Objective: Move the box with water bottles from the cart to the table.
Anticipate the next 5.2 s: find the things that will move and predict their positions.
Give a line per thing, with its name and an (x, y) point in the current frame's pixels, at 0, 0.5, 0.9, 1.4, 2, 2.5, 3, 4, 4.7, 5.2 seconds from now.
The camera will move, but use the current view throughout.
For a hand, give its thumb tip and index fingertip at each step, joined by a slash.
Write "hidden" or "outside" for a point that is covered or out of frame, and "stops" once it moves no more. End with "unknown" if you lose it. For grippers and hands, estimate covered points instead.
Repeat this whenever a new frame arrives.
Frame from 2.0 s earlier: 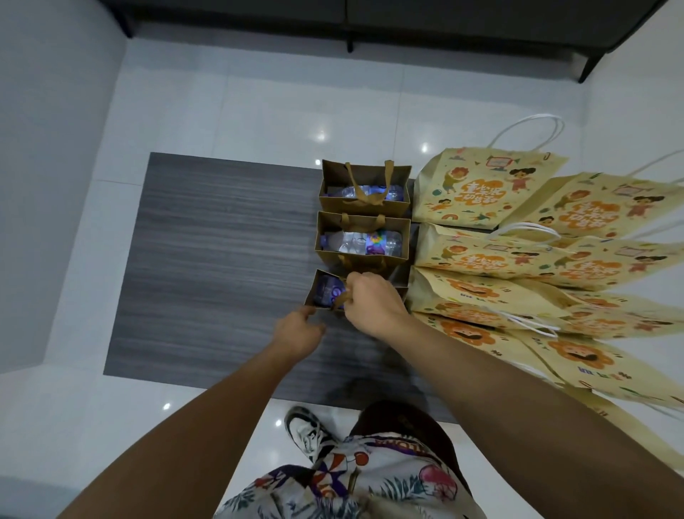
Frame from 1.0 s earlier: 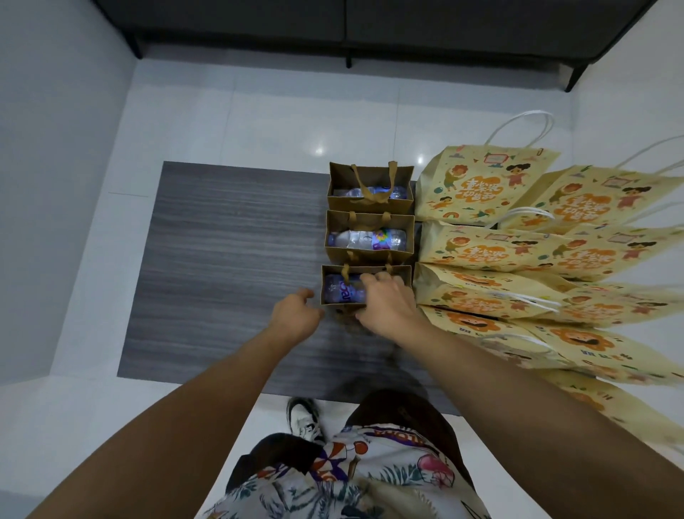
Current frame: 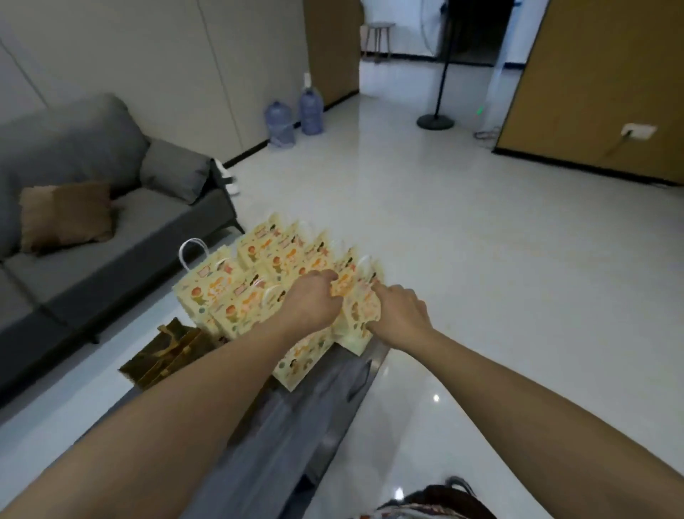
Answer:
left hand: (340, 294)/(334, 272) outside outside outside outside outside outside outside outside outside
right hand: (366, 322)/(372, 292) outside outside outside outside outside outside outside outside outside

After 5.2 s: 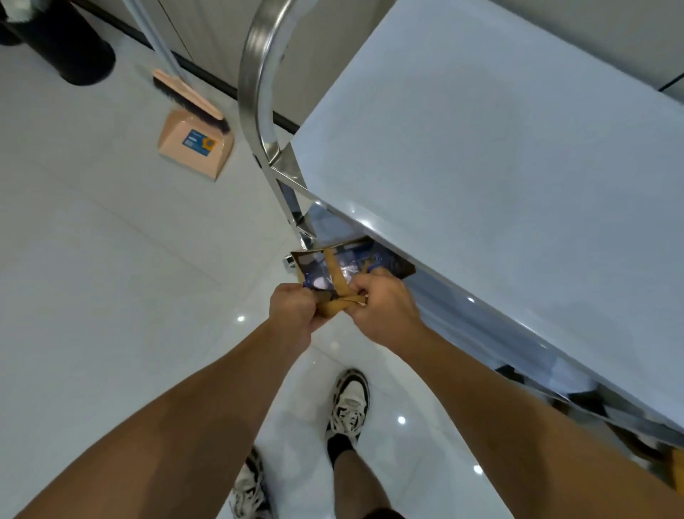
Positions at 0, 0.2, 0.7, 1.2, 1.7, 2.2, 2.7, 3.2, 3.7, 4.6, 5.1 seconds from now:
brown paper bag with water bottle: (351, 272) (341, 291) outside hidden hidden hidden outside outside outside hidden hidden
left hand: (321, 302)/(322, 290) (300, 318)/(307, 306) outside unknown
right hand: (346, 301)/(347, 302) (333, 297)/(337, 301) outside unknown

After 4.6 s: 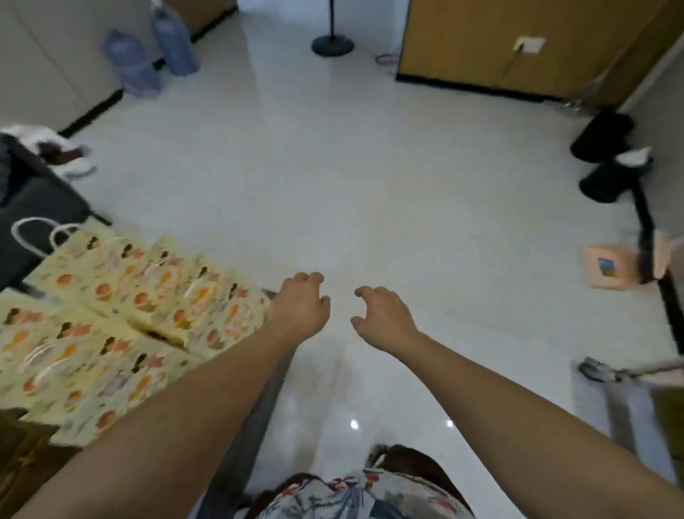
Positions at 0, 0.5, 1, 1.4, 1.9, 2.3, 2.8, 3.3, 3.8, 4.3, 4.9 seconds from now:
left hand: (326, 294)/(318, 279) (632, 320)/(633, 302) outside outside outside outside outside outside outside outside outside
right hand: (354, 316)/(358, 289) (637, 357)/(657, 344) outside outside outside outside outside outside outside outside outside

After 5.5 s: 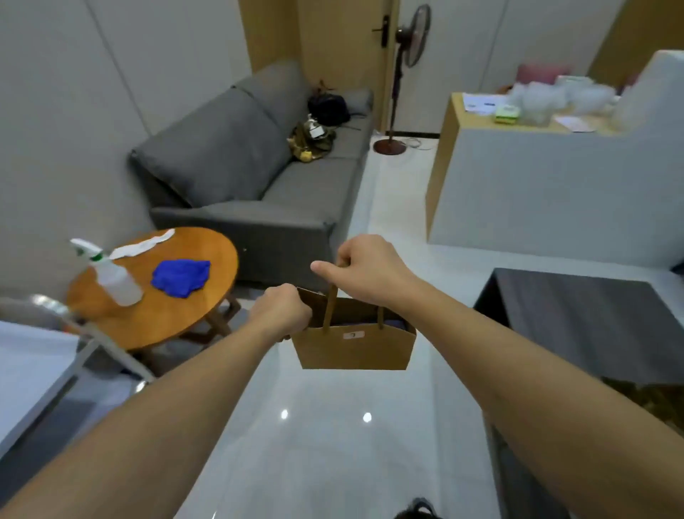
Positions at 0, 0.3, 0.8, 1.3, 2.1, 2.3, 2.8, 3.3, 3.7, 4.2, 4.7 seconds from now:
brown paper bag with water bottle: (353, 334) (507, 307) (595, 302) (633, 276) outside outside outside outside outside hidden hidden
left hand: (302, 307)/(301, 311) (459, 275)/(455, 275) (565, 261)/(564, 263) (628, 243)/(627, 242) outside outside outside (606, 237)/(602, 232) (490, 208)/(480, 198) (342, 260)/(316, 255) (159, 427)/(117, 453)
right hand: (311, 261)/(340, 284) (505, 240)/(524, 257) (628, 243)/(642, 256) (678, 224)/(682, 234) outside outside outside (623, 247)/(632, 241) (516, 215)/(517, 201) (361, 257)/(350, 234) (195, 397)/(165, 373)

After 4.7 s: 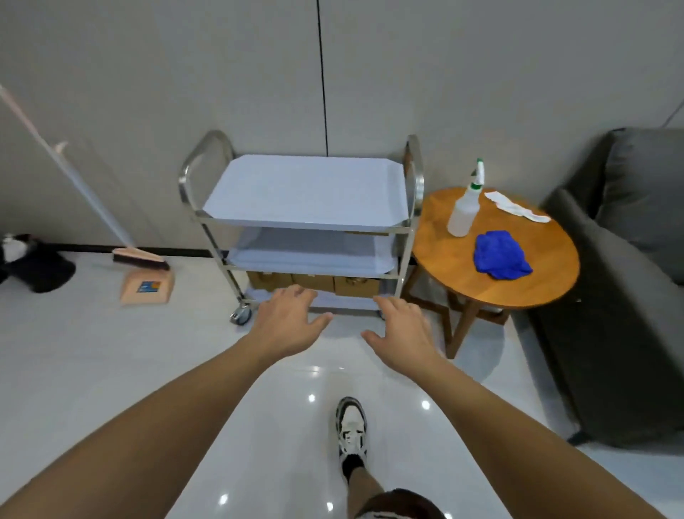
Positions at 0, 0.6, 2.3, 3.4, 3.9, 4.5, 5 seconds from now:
brown paper bag with water bottle: hidden hidden (366, 216) (355, 258) (347, 281) (372, 274) (458, 427)
left hand: (332, 310)/(315, 290) (332, 243)/(322, 235) (343, 255)/(339, 244) (327, 267)/(332, 264) (325, 278)/(329, 279) (353, 266)/(351, 267) (480, 361)/(468, 358)
right hand: (362, 327)/(377, 292) (351, 252)/(358, 240) (363, 223)/(370, 206) (348, 285)/(355, 269) (357, 287)/(364, 289) (389, 266)/(389, 274) (542, 393)/(531, 385)

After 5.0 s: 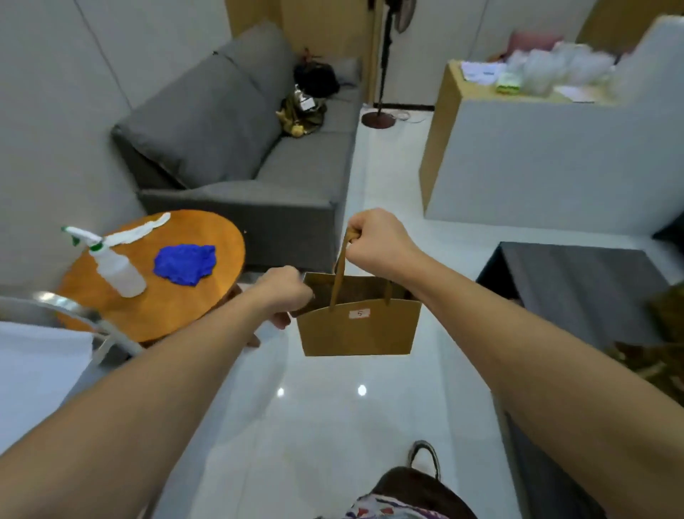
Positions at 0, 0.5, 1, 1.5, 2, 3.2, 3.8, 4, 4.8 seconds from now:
brown paper bag with water bottle: (356, 317) (571, 305) (653, 291) (661, 237) (674, 254) outside outside hidden hidden
left hand: (310, 290)/(305, 298) (555, 261)/(543, 266) (643, 259)/(632, 254) (652, 223)/(646, 224) (671, 230)/(664, 226) outside outside outside (364, 428)/(354, 487)
right hand: (349, 253)/(347, 254) (607, 257)/(612, 253) outside outside outside outside outside outside (333, 419)/(294, 460)

